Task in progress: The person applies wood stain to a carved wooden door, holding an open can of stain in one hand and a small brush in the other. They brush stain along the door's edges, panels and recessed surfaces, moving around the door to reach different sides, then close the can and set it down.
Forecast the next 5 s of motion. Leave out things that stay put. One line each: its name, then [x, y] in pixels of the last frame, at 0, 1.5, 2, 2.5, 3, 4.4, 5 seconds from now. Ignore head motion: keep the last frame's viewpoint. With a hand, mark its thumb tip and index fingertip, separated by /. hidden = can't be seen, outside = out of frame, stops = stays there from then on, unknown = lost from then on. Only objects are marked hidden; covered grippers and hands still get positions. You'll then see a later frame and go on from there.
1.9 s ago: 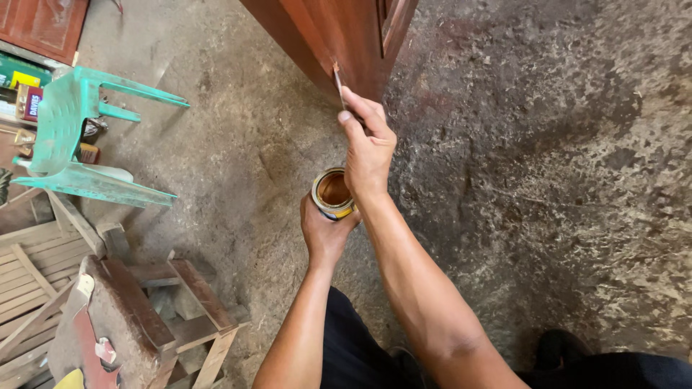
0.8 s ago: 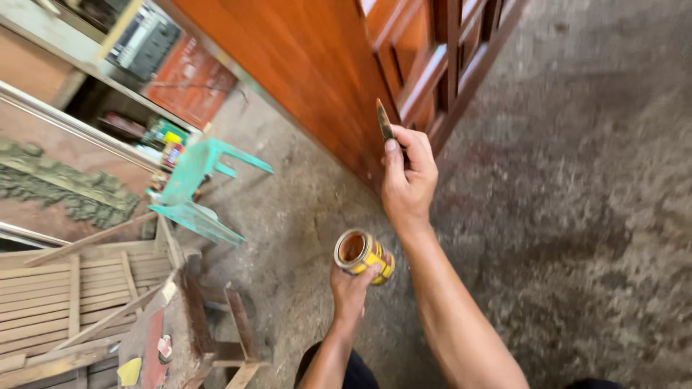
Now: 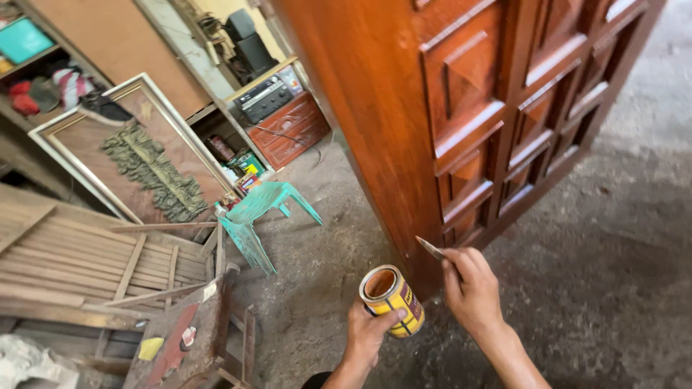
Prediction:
open yellow can of wood stain: [391, 300] [389, 303] [411, 311] [412, 308] [410, 302] [426, 366] [385, 351]
small knife-like applicator with dark handle: [438, 254] [438, 254] [448, 251] [449, 254] [445, 259] [615, 250] [505, 251]
left hand: [403, 313]/[391, 282] [400, 318]/[387, 284] [420, 326]/[410, 290] [419, 323]/[413, 289] [418, 315]/[408, 282] outside/[419, 345] [400, 373]/[380, 333]
right hand: [446, 261]/[445, 252] [448, 262]/[447, 254] [461, 258]/[457, 249] [459, 263]/[456, 254] [459, 271]/[457, 264] [643, 274]/[629, 269] [570, 265]/[575, 276]

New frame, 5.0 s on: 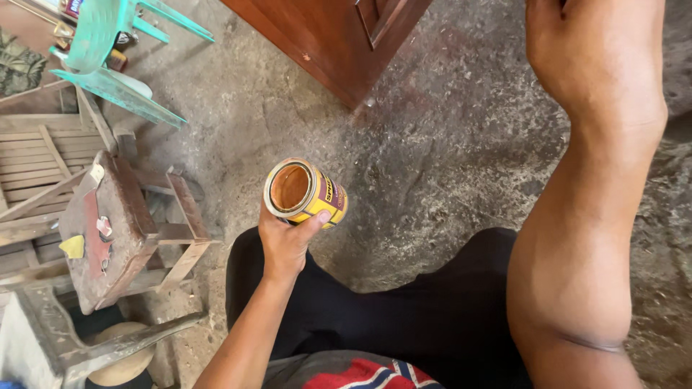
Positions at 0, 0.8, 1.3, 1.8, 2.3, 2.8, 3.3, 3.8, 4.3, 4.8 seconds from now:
open yellow can of wood stain: [305, 194] [268, 158] [201, 174] outside hidden hidden hidden hidden hidden hidden
small knife-like applicator with dark handle: outside [265, 54] outside hidden hidden hidden hidden hidden hidden hidden
left hand: [327, 213]/[295, 174] [294, 174]/[255, 142] [227, 184]/[216, 154] [37, 102]/[8, 19] unknown
right hand: outside/[558, 18] [289, 59]/[286, 53] outside unknown

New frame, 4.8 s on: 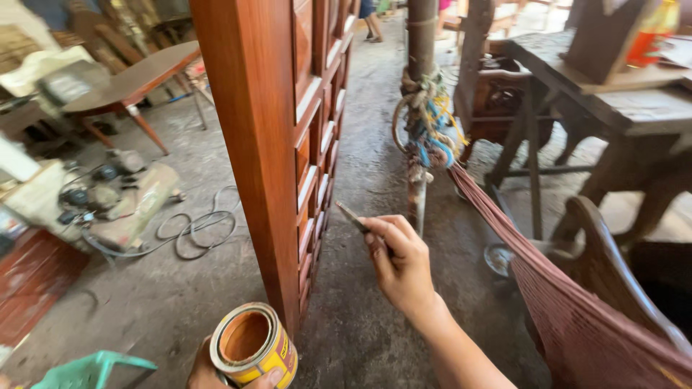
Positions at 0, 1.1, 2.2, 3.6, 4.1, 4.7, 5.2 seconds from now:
open yellow can of wood stain: [254, 348] [292, 209] [278, 224] [273, 228] [284, 222] [277, 300] [308, 269]
small knife-like applicator with dark handle: [359, 225] outside outside outside outside [295, 184] [329, 243]
left hand: [270, 374]/[261, 319] [340, 207]/[264, 174] [317, 221]/[253, 190] [306, 225]/[243, 195] [320, 220]/[258, 181] [316, 289]/[272, 249] [343, 281]/[311, 245]
right hand: [374, 236]/[368, 222] outside outside outside outside [323, 187]/[312, 181] [346, 243]/[334, 238]

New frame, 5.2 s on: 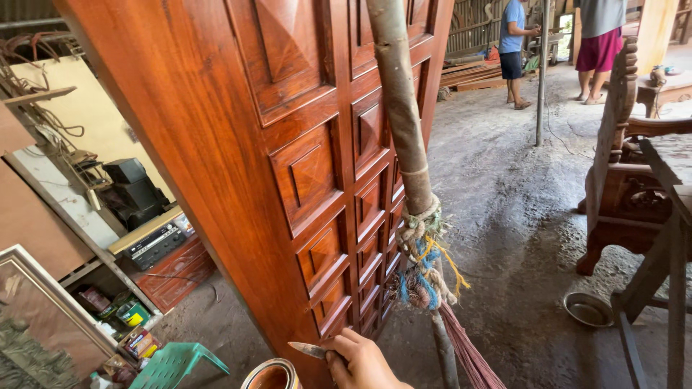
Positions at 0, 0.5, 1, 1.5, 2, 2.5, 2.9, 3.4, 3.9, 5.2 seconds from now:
open yellow can of wood stain: [271, 378] [292, 365] outside outside outside outside outside outside [180, 315] [309, 253]
small knife-like applicator with dark handle: [317, 352] [331, 343] [343, 347] outside outside outside outside [220, 363] [250, 339] [290, 288]
left hand: outside/[290, 354] outside/[320, 344] outside/[319, 358] outside outside outside outside outside/[141, 383] [182, 327]/[185, 308] [299, 261]/[314, 251]
right hand: [333, 358]/[324, 348] [346, 352]/[339, 342] [357, 356]/[350, 346] outside outside outside outside [222, 366]/[223, 361] [247, 344]/[252, 341] [283, 291]/[288, 291]

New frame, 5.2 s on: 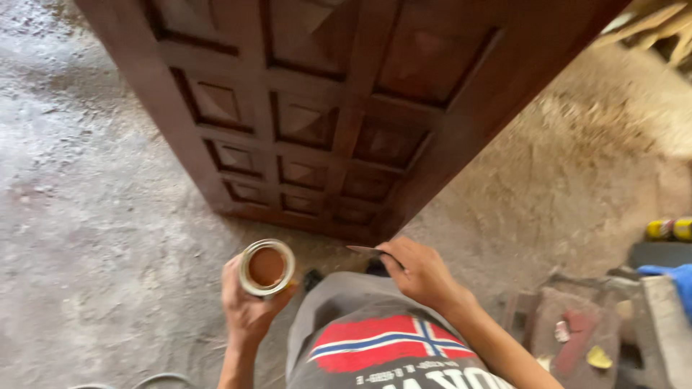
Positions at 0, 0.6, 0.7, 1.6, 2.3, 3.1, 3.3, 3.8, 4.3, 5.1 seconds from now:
open yellow can of wood stain: [267, 268] [269, 275] [267, 275] [255, 296] [238, 302] [214, 327] [200, 325] [160, 280] [18, 293] outside
small knife-like applicator with dark handle: [373, 252] [350, 264] [346, 269] [337, 273] [329, 278] [303, 285] [299, 277] [259, 225] [117, 183] outside
left hand: [293, 285]/[259, 255] [290, 294]/[261, 257] [288, 295]/[259, 259] [278, 313]/[243, 283] [262, 319]/[223, 292] [240, 340]/[197, 322] [227, 334]/[183, 320] [195, 289]/[142, 274] [66, 282]/outside outside
right hand: [386, 259]/[381, 249] [365, 273]/[361, 263] [360, 277]/[356, 266] [349, 279]/[345, 268] [338, 283]/[335, 272] [315, 290]/[309, 280] [310, 283]/[304, 271] [264, 228]/[262, 219] [119, 187]/[118, 179] outside

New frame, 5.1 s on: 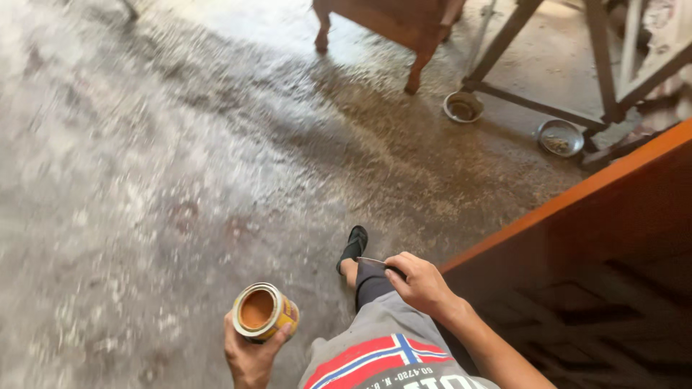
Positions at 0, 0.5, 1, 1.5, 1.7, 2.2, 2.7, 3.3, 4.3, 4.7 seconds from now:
open yellow can of wood stain: [264, 311] [356, 113] [487, 58] [547, 45] [556, 46] [612, 49] [685, 59] outside outside outside
small knife-like applicator with dark handle: [382, 264] [440, 125] [542, 142] [533, 115] [506, 136] [467, 176] [564, 123] [550, 153] outside outside
left hand: [288, 324]/[250, 302] [368, 137]/[355, 106] [477, 75]/[493, 52] [526, 49]/[563, 42] [529, 48]/[577, 42] [577, 50]/[638, 45] [647, 49]/outside [687, 85]/outside outside outside
right hand: [384, 273]/[384, 264] [445, 132]/[447, 128] [537, 149]/[541, 146] [525, 114]/[537, 122] [494, 132]/[505, 142] [452, 166]/[458, 179] [556, 113]/[560, 127] [541, 142]/[546, 155] outside outside

